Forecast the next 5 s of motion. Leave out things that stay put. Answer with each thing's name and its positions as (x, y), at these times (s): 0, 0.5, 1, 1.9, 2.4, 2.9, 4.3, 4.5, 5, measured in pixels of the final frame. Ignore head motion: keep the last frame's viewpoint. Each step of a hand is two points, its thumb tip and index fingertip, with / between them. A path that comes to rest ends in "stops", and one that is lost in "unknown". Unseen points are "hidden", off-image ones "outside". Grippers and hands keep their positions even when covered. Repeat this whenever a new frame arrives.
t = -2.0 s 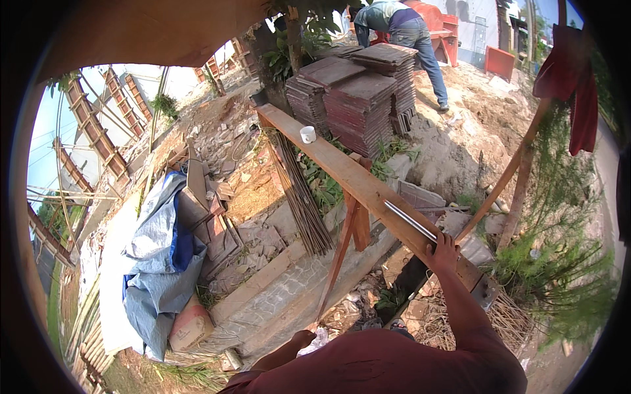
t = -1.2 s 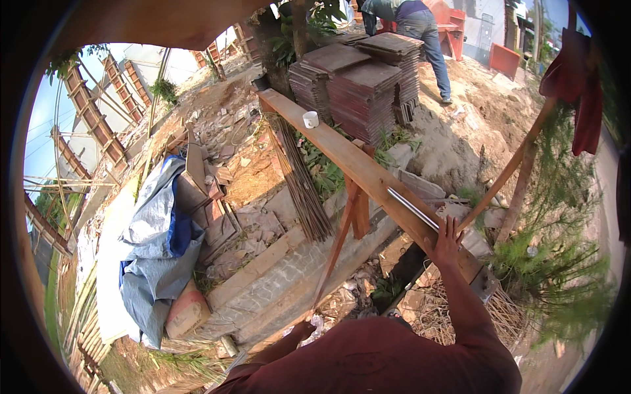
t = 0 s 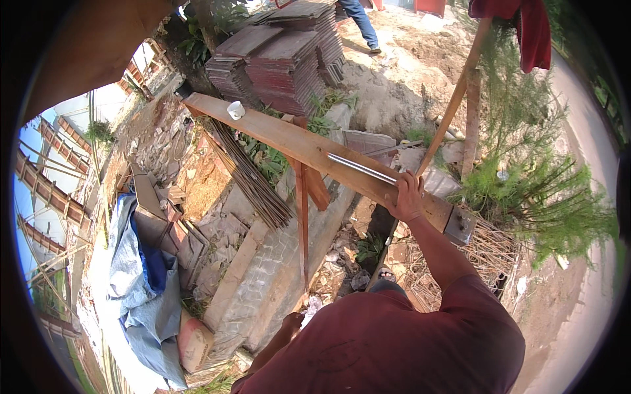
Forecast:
thin steel rebar rod: hidden hidden hidden hidden hidden hidden (265, 186) (259, 181) (199, 173)
left hand: (305, 315)/(304, 316) (308, 316)/(306, 317) (317, 288)/(317, 286) (326, 271)/(342, 276) (301, 346)/(300, 350) (334, 292)/(333, 297) (300, 230)/(304, 234) (299, 232)/(305, 235) (223, 205)/(229, 208)
right hand: (391, 197)/(399, 176) (393, 191)/(395, 176) (386, 206)/(386, 186) (321, 291)/(304, 273) (378, 188)/(381, 168) (378, 179)/(386, 163) (382, 183)/(386, 167) (381, 182)/(384, 165) (375, 180)/(381, 166)

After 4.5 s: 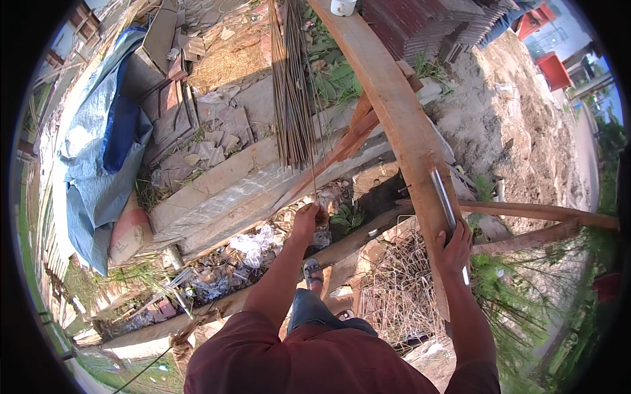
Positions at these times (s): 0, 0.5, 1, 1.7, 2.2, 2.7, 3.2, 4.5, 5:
silver rebar bending wrench: (450, 217) (450, 217) (450, 217) (450, 217) (450, 217) (450, 217) (446, 215) (435, 335) (451, 372)
thin steel rebar rod: (309, 106) (243, 87) (285, 110) (240, 129) (248, 155) (255, 187) (259, 162) (436, 326) (488, 281)
left hand: (315, 202)/(320, 209) (260, 182)/(272, 205) (292, 211)/(302, 213) (249, 278)/(254, 280) (247, 259)/(246, 254) (254, 273)/(268, 262) (262, 276)/(271, 268) (342, 381)/(347, 374) (370, 366)/(382, 353)
right hand: (444, 232)/(460, 220) (442, 225)/(456, 216) (436, 221)/(449, 215) (440, 223)/(452, 218) (440, 221)/(453, 215) (441, 222)/(452, 217) (441, 220)/(450, 217) (412, 342)/(417, 332) (441, 371)/(439, 371)

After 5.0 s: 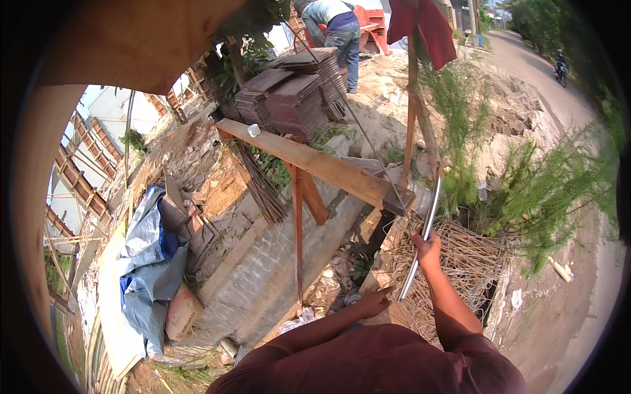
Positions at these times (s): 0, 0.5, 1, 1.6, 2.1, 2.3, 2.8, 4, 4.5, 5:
silver rebar bending wrench: (428, 227) (486, 263) (486, 227) (479, 238) (477, 233) (475, 233) (477, 226) (459, 205) (442, 186) (445, 191)
thin steel rebar rod: (380, 163) (360, 216) (368, 177) (371, 185) (374, 190) (373, 191) (375, 192) (392, 203) stops
left hand: (390, 304)/(391, 286) (342, 280)/(338, 269) (357, 216)/(352, 206) (366, 180)/(353, 172) stops
right hand: (416, 233)/(419, 237) (476, 279)/(481, 283) (480, 245)/(486, 248) (476, 256)/(480, 256) (474, 252)/(479, 254) (472, 250)/(478, 253) (477, 247)/(482, 247) (469, 214)/(471, 208) (451, 188)/(448, 186) (454, 195)/(451, 192)

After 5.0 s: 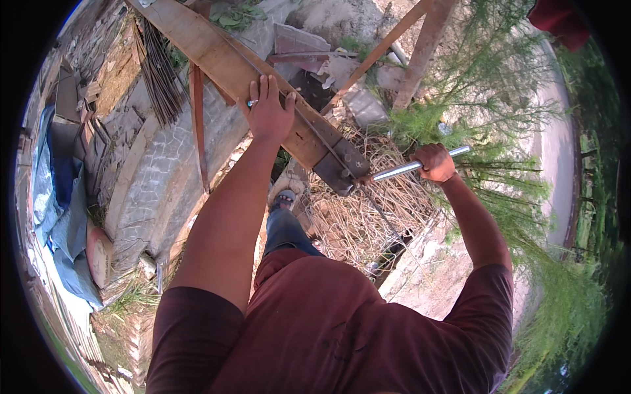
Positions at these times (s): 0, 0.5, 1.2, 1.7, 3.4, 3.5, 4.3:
silver rebar bending wrench: (412, 165) (412, 158) (412, 157) (409, 165) (404, 157) (402, 163) (412, 195)
thin steel rebar rod: (318, 139) (319, 142) (319, 140) (318, 136) (339, 156) (340, 156) (328, 244)
right hand: (419, 165)/(416, 159) (416, 158)/(413, 153) (417, 158)/(415, 153) (415, 165)/(414, 160) (431, 168)/(433, 163) (431, 172)/(433, 168) (439, 224)/(439, 220)

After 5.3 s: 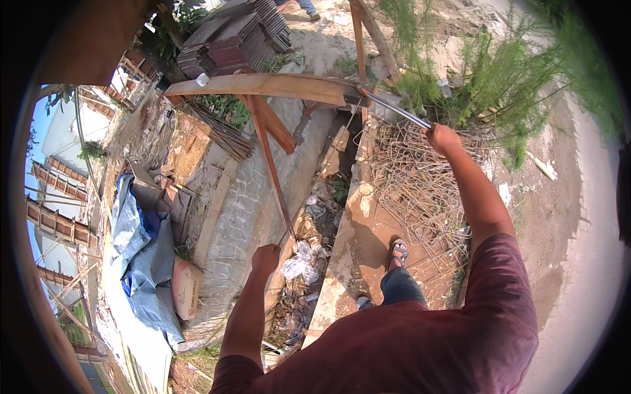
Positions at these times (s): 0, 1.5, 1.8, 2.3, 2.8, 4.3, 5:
silver rebar bending wrench: (402, 112) (408, 132) (418, 71) (381, 64) (399, 82) (406, 129) (400, 136)
thin steel rebar rod: (328, 163) (349, 123) (338, 97) (311, 104) (324, 116) (336, 125) (335, 124)
left hand: (280, 244)/(275, 252) (326, 170)/(324, 175) (310, 153)/(307, 159) (299, 190)/(302, 203) (307, 189)/(309, 199) (279, 141)/(275, 146) (278, 136)/(274, 139)
right hand: (425, 128)/(436, 131) (425, 154)/(434, 157) (421, 98)/(431, 106) (397, 90)/(402, 91) (404, 102)/(409, 102) (403, 137)/(410, 148) (395, 141)/(399, 152)

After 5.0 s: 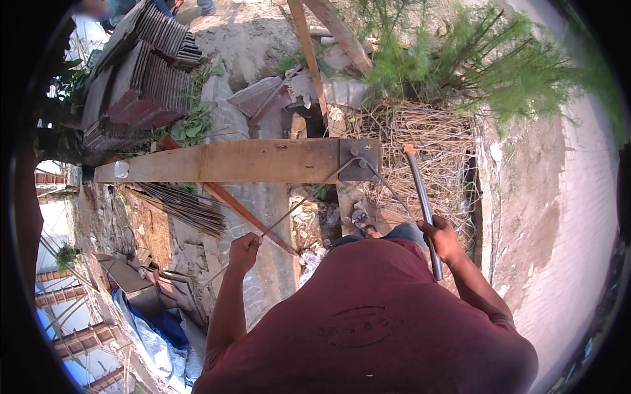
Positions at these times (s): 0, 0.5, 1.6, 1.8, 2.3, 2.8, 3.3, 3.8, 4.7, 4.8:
silver rebar bending wrench: (425, 208) (432, 166) (398, 146) (399, 146) (402, 150) (405, 150) (398, 154) (427, 130) (416, 107) (424, 113)
thin steel rebar rod: (320, 185) (335, 193) (306, 175) stops
left hand: (260, 239)/(257, 242) (301, 273)/(301, 278) (305, 180)/(305, 186) (307, 176)/(308, 181) (309, 175)/(308, 179) (309, 177)/(309, 183) (304, 181)/(307, 192) stops
right hand: (422, 221)/(427, 231) (429, 186)/(443, 189) (398, 164)/(412, 165) (399, 166)/(414, 167) (403, 169)/(416, 167) (405, 168)/(419, 169) (400, 171)/(412, 172) (451, 157)/(456, 153) (431, 89)/(426, 87) (435, 95)/(431, 91)

